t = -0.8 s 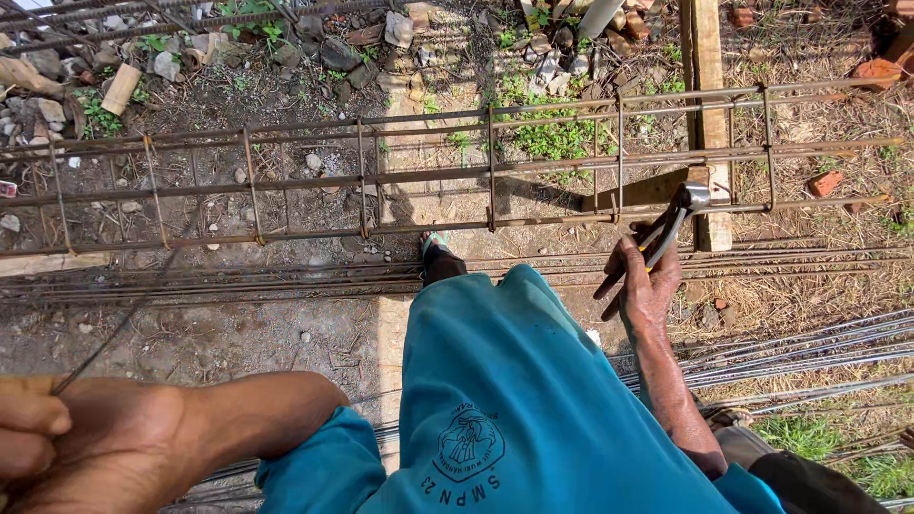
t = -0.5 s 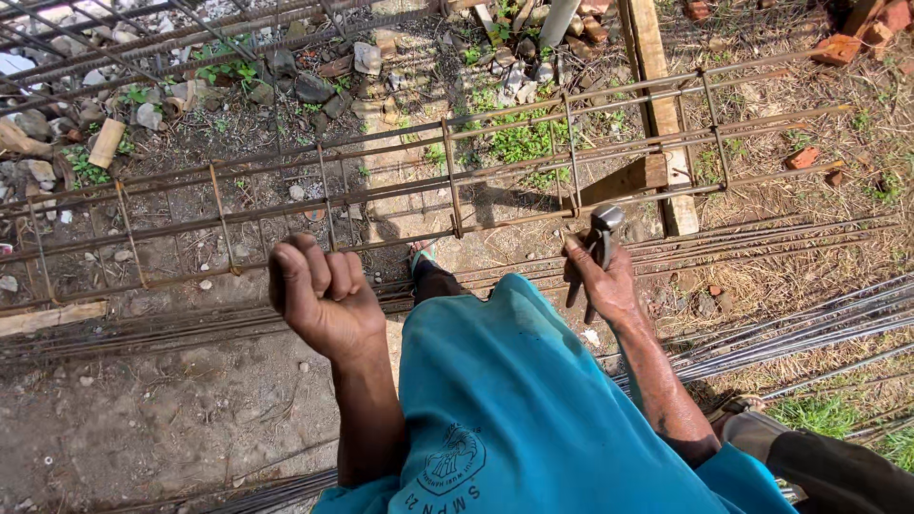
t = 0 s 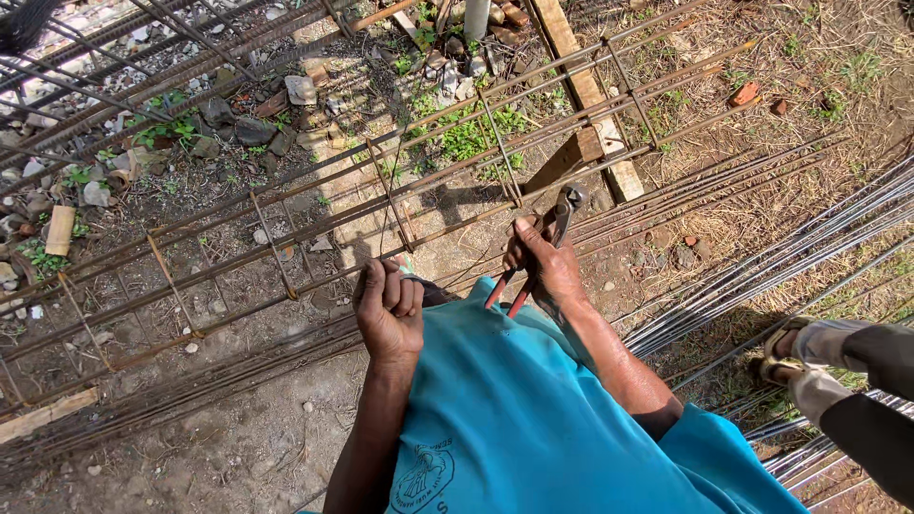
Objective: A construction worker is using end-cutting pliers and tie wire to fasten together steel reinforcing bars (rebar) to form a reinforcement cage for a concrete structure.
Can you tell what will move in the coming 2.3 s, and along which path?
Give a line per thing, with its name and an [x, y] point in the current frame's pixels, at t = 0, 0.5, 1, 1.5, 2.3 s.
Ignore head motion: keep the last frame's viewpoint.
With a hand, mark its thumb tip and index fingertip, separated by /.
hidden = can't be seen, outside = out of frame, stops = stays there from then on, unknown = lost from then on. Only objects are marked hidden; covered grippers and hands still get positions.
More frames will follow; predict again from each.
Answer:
end-cutting pliers: [546, 243] [557, 259] [621, 259] [759, 258] [570, 314]
thin dark tie wire: [460, 274] [431, 175] hidden hidden hidden
left hand: [373, 269]/[393, 276] [406, 260]/[427, 280] [427, 268]/[436, 276] [428, 293]/[458, 301] [496, 221]/[502, 209]
right hand: [521, 229]/[513, 239] [527, 258]/[539, 292] [587, 239]/[583, 244] [754, 229]/[749, 235] [590, 336]/[582, 315]

